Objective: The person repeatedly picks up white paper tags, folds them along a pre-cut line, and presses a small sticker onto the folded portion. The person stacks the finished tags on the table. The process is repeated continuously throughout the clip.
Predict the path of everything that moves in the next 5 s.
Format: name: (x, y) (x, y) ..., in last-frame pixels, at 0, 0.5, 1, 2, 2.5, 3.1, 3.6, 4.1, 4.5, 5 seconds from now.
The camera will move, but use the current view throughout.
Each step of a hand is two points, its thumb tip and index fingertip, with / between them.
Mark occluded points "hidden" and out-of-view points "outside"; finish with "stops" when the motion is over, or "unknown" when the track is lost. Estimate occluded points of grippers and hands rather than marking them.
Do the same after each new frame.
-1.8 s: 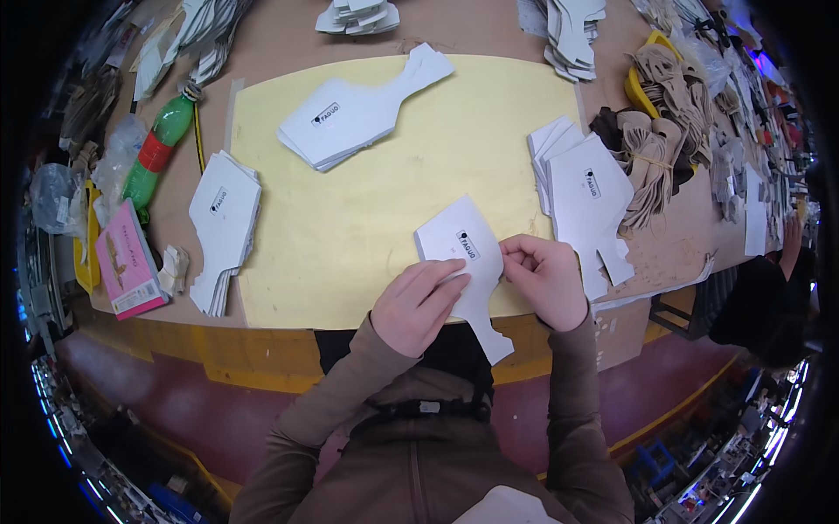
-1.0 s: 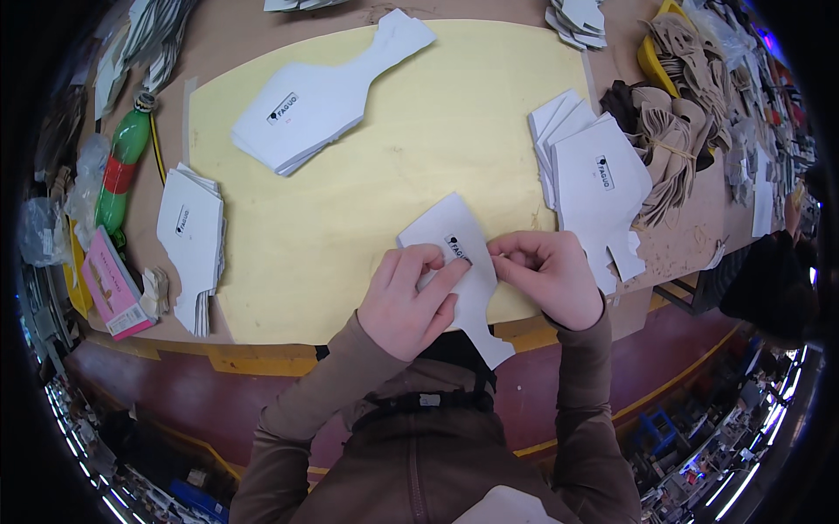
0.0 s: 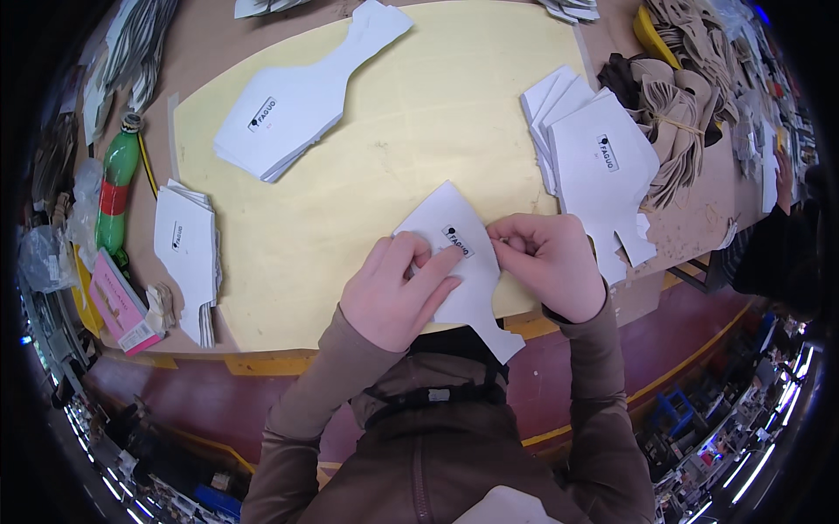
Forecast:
white shoe-shaped cut piece with FAGUO logo: (458, 255) (456, 253) (455, 255) (455, 255) (457, 254) (457, 253) (457, 252) (456, 250) (458, 253) (468, 289)
left hand: (442, 282)/(455, 250) (434, 279)/(459, 245) (415, 298)/(452, 260) (423, 307)/(453, 260) (427, 305)/(454, 256) unknown
right hand: (493, 247)/(490, 241) (490, 249)/(489, 242) (490, 247)/(488, 242) (489, 244)/(488, 239) (496, 232)/(496, 239) (500, 227)/(491, 210) (486, 247)/(475, 226) (475, 242)/(466, 222) (495, 271)/(487, 251) (492, 273)/(505, 233)

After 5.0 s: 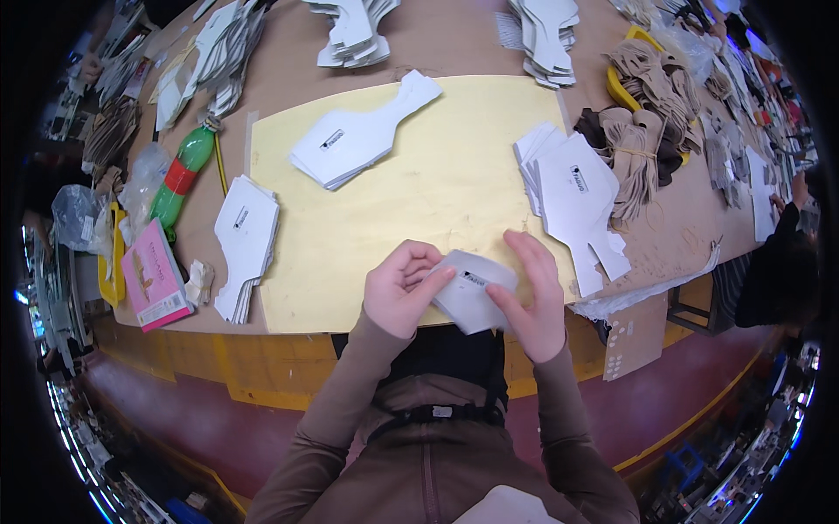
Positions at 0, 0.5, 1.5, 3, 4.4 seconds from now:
white shoe-shaped cut piece with FAGUO logo: (473, 291) (462, 309) (452, 299) (447, 301) (403, 282)
left hand: (445, 270)/(437, 260) (435, 315)/(436, 276) (428, 304)/(434, 281) (420, 298)/(428, 282) (388, 316)/(383, 281)
right hand: (493, 280)/(503, 247) (489, 297)/(483, 294) (479, 291)/(474, 284) (471, 293)/(467, 283) (497, 281)/(494, 258)

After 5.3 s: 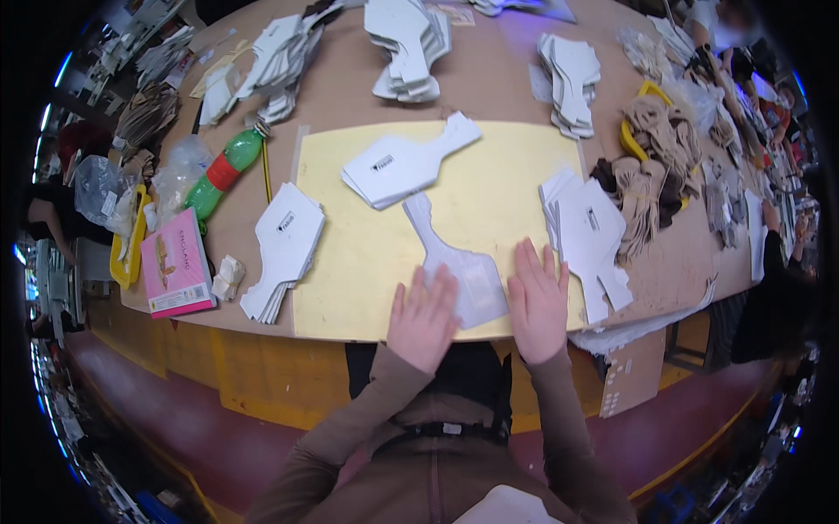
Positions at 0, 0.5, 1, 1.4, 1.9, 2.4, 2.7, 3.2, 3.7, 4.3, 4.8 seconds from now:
white shoe-shaped cut piece with FAGUO logo: (464, 278) (507, 304) (595, 239) stops
white shoe-shaped cut piece with logo window: (395, 165) (395, 165) (400, 165) (401, 162) (464, 306) (465, 327) (464, 323) (481, 272) (493, 271) (482, 272) (481, 276)
small white FAGUO label: (381, 162) (381, 162) (387, 163) (385, 163) (457, 294) (462, 313) (460, 310) hidden hidden hidden hidden
left hand: (459, 326)/(457, 284) (447, 306)/(451, 281) (392, 191)/(358, 154) (376, 189)/(355, 167) (417, 291)/(408, 258) (425, 306)/(418, 270) (421, 303)/(421, 267) (462, 321)/(482, 299) (461, 340)/(487, 313) (463, 333)/(472, 321) (454, 341)/(459, 334)
right hand: (510, 281)/(518, 251) (526, 316)/(539, 279) (605, 285)/(620, 253) (557, 287)/(564, 256) (550, 315)/(558, 287) (529, 335)/(531, 319) (530, 329)/(535, 312) (484, 328)/(486, 319) (482, 333)/(485, 329) (480, 337)/(484, 333) (466, 341)/(472, 336)

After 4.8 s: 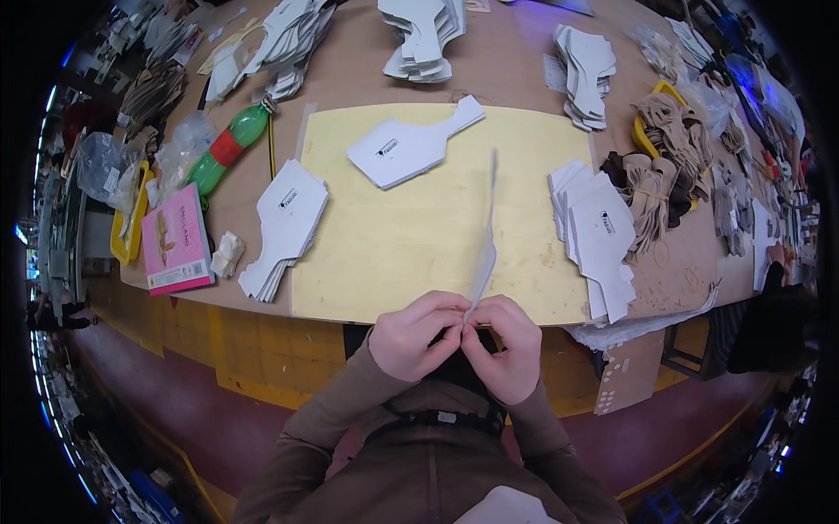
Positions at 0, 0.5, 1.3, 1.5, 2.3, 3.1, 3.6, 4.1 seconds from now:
white shoe-shaped cut piece with logo window: (485, 262) (484, 260) (467, 251) (467, 250) (462, 281) (455, 284) (490, 283) (484, 280)
small white FAGUO label: hidden hidden hidden hidden hidden (459, 287) (484, 288) hidden
left hand: (454, 328)/(460, 320) (451, 321)/(459, 310) (435, 316)/(432, 310) (436, 311)/(435, 303) (418, 277)/(424, 279) (456, 324)/(457, 312) (458, 329)/(468, 316) (456, 320)/(455, 312)
right hand: (466, 328)/(473, 323) (472, 326)/(473, 320) (451, 325)/(455, 318) (456, 327)/(461, 319) (474, 321)/(476, 329) (487, 328)/(479, 321) (477, 331)/(477, 321) (474, 326)/(472, 317)

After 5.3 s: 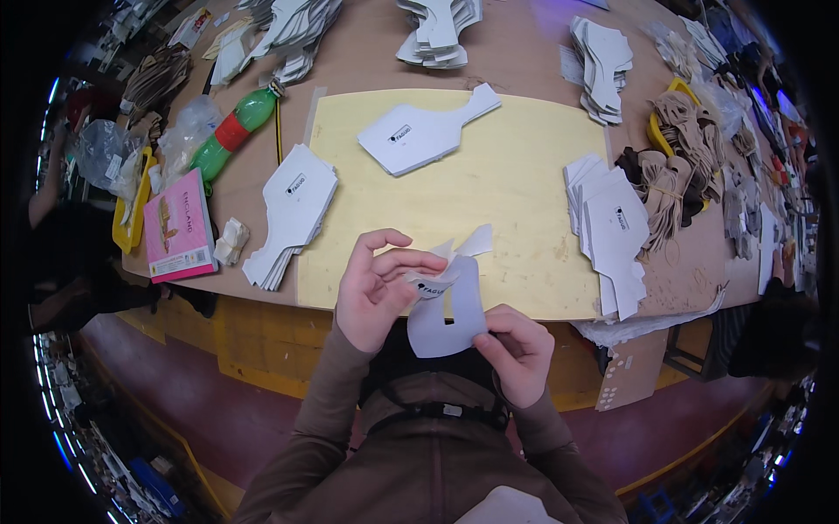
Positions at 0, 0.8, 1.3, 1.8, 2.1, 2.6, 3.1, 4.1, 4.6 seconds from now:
white shoe-shaped cut piece with logo window: (447, 312) (606, 391) (559, 340) (485, 316) (476, 299) (455, 281) stops
small white FAGUO label: (430, 287) (461, 263) (452, 256) (449, 254) (451, 258) stops
left hand: (416, 275)/(408, 252) (446, 248)/(456, 241) (452, 287)/(451, 244) (449, 281)/(448, 238) (423, 276)/(444, 247) (427, 275)/(404, 266) (426, 272)/(421, 268) stops
right hand: (469, 340)/(469, 329) (614, 363)/(595, 352) (591, 304)/(584, 303) (510, 280)/(506, 279) (500, 266)/(492, 260) (489, 278)/(486, 256) (492, 278)/(502, 271) stops

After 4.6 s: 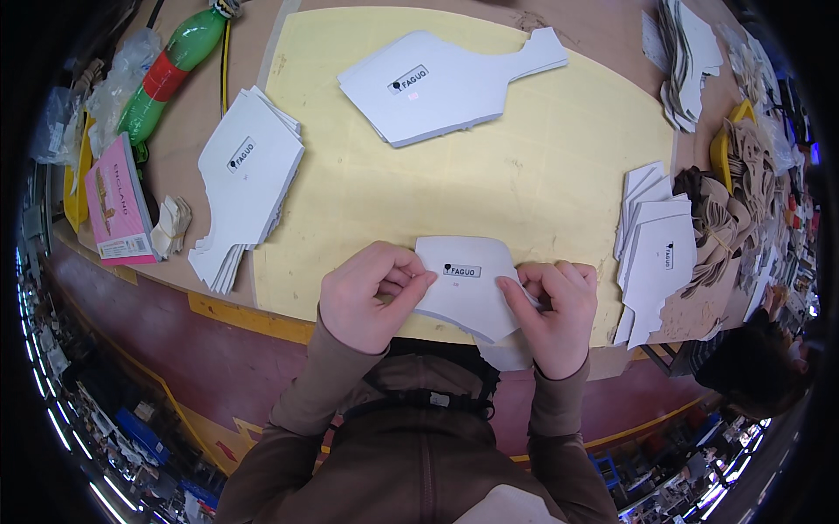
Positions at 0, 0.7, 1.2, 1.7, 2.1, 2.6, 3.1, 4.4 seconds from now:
left hand: (426, 277)/(415, 270) (426, 275)/(414, 269) (425, 275)/(415, 270) (425, 275)/(415, 270) (426, 274)/(416, 269) (427, 273)/(414, 268) (424, 281)/(434, 260) (435, 279)/(437, 252)
right hand: (504, 282)/(519, 282) (503, 281)/(519, 282) (502, 282)/(517, 281) (502, 282)/(519, 279) (506, 288)/(489, 259) (504, 289)/(489, 259) (504, 287)/(490, 258) (497, 285)/(496, 264)

